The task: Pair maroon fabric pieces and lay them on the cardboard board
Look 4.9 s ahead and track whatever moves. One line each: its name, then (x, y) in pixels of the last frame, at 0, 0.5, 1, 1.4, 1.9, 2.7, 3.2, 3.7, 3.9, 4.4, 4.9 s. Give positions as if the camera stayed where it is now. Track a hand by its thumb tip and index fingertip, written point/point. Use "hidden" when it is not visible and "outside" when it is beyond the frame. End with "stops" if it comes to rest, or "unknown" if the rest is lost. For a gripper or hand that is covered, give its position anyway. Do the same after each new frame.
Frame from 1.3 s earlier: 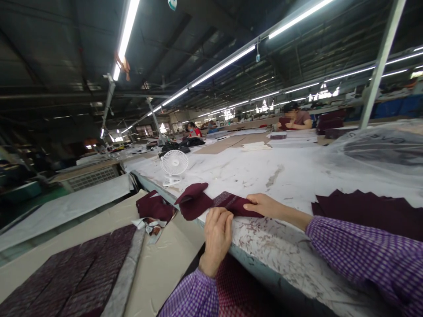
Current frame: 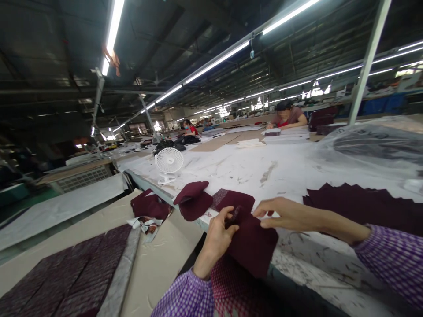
maroon fabric piece: (253, 243) (266, 241) (271, 242) (274, 243) (274, 244) (275, 244) (275, 243) (270, 243) (269, 244) (268, 247) (268, 247)
left hand: (237, 225)/(235, 208) (257, 209)/(256, 206) (256, 211)/(262, 211) (258, 213)/(264, 217) (259, 214)/(264, 217) (259, 215)/(264, 218) (260, 215)/(265, 217) (246, 220)/(251, 224) (245, 219)/(249, 225) (235, 223)/(238, 226) (226, 213)/(223, 208)
right hand: (261, 230)/(251, 220) (264, 208)/(256, 202) (270, 213)/(264, 210) (272, 207)/(269, 212) (270, 209)/(271, 213) (274, 211)/(262, 212) (274, 214)/(263, 215) (277, 219)/(260, 220) (273, 220)/(250, 219) (263, 220)/(241, 222) (258, 222)/(236, 223)

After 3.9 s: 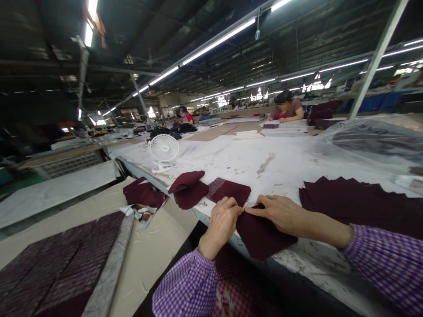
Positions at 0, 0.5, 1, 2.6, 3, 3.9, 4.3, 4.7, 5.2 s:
maroon fabric piece: (264, 233) (263, 237) (263, 237) (324, 209) hidden hidden hidden hidden hidden
maroon fabric piece: (229, 190) (229, 190) (229, 190) (229, 190) (227, 193) (256, 199) (250, 229) (262, 230) (269, 231)
left hand: (242, 210)/(245, 215) (231, 213)/(234, 215) (223, 203)/(220, 198) (233, 203)/(235, 207) (223, 198)/(225, 202) (223, 187)/(236, 190) (246, 221)/(238, 204) (249, 199)/(251, 197) (253, 206)/(258, 206)
right hand: (269, 211)/(247, 209) (260, 211)/(237, 212) (255, 213)/(233, 213) (258, 194)/(252, 188) (237, 195)/(243, 199) (251, 198)/(251, 201) (259, 208)/(247, 190) (270, 212)/(253, 198) (270, 198)/(266, 202)

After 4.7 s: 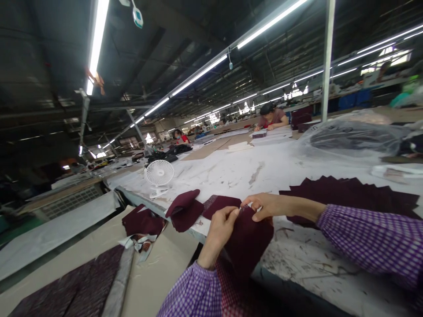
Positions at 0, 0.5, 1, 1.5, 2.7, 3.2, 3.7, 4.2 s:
maroon fabric piece: (250, 240) (259, 240) (259, 241) (258, 242) (251, 245) (247, 246) (254, 238) (307, 196)
left hand: (237, 211)/(240, 209) (243, 217)/(249, 216) (242, 216)/(247, 214) (241, 216)/(249, 220) (225, 226)/(228, 229) (219, 228)/(224, 232) (220, 218)/(223, 213) (226, 216)/(228, 218)
right hand: (256, 220)/(242, 209) (257, 206)/(255, 211) (254, 208)/(255, 211) (258, 212)/(256, 215) (251, 219)/(234, 226) (245, 219)/(226, 227) (246, 225)/(240, 222) unknown

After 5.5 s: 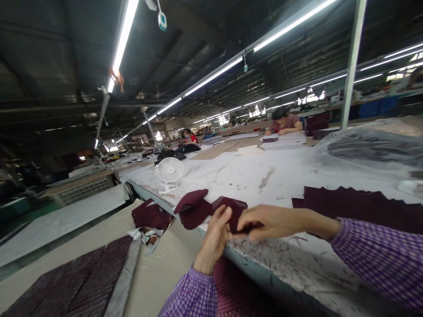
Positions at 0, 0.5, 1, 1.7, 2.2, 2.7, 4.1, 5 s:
maroon fabric piece: (235, 216) (258, 246) (267, 244) (268, 244) (269, 244) (258, 245) (317, 207) (317, 207)
left hand: (233, 211)/(233, 207) (232, 220)/(227, 210) (250, 219)/(256, 218) (250, 219)/(257, 222) (249, 220)/(257, 222) (233, 227)/(239, 232) (229, 218)/(233, 221) (215, 219)/(220, 218)
right hand: (248, 226)/(242, 223) (262, 227)/(250, 215) (266, 213)/(260, 210) (264, 215)/(263, 217) (267, 217)/(255, 220) (268, 222)/(251, 225) (308, 186)/(307, 179) (238, 214)/(236, 216)

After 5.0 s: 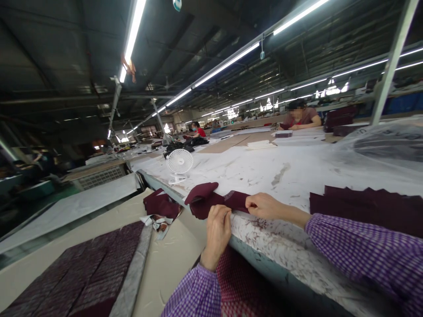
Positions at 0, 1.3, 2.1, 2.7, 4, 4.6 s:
maroon fabric piece: (237, 202) (242, 202) (279, 168) (271, 182) (300, 189) (291, 250)
folded bundle of maroon fabric pieces: (203, 199) (203, 199) (236, 179) (234, 186) (241, 194) (239, 195)
left hand: (228, 212)/(232, 211) (241, 215)/(245, 218) (240, 215)/(243, 214) (229, 191)/(223, 182) (232, 206)/(228, 187) (269, 235)/(263, 232)
right hand: (252, 209)/(249, 211) (250, 202)/(249, 207) (288, 153)/(287, 155) (270, 163)/(269, 165) (305, 156)/(301, 158) (289, 295)/(285, 301)

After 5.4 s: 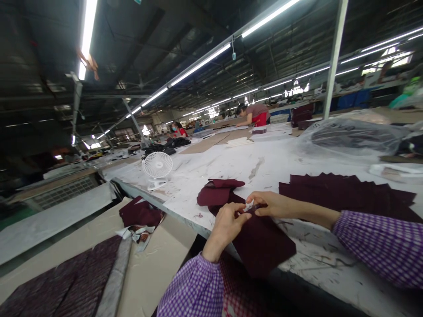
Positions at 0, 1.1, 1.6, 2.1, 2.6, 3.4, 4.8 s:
maroon fabric piece: (262, 244) (263, 240) (264, 240) (261, 239) (259, 243) (258, 244) (303, 204)
left hand: (246, 213)/(247, 207) (247, 211)/(253, 215) (246, 213)/(252, 214) (233, 219)/(238, 223) (223, 222)/(227, 218) (221, 225)/(227, 229) (209, 203)/(212, 197)
right hand: (257, 213)/(248, 207) (260, 208)/(258, 210) (261, 211)/(252, 215) (263, 214)/(244, 217) (256, 216)/(233, 222) (248, 217)/(226, 225) (274, 177)/(269, 176)

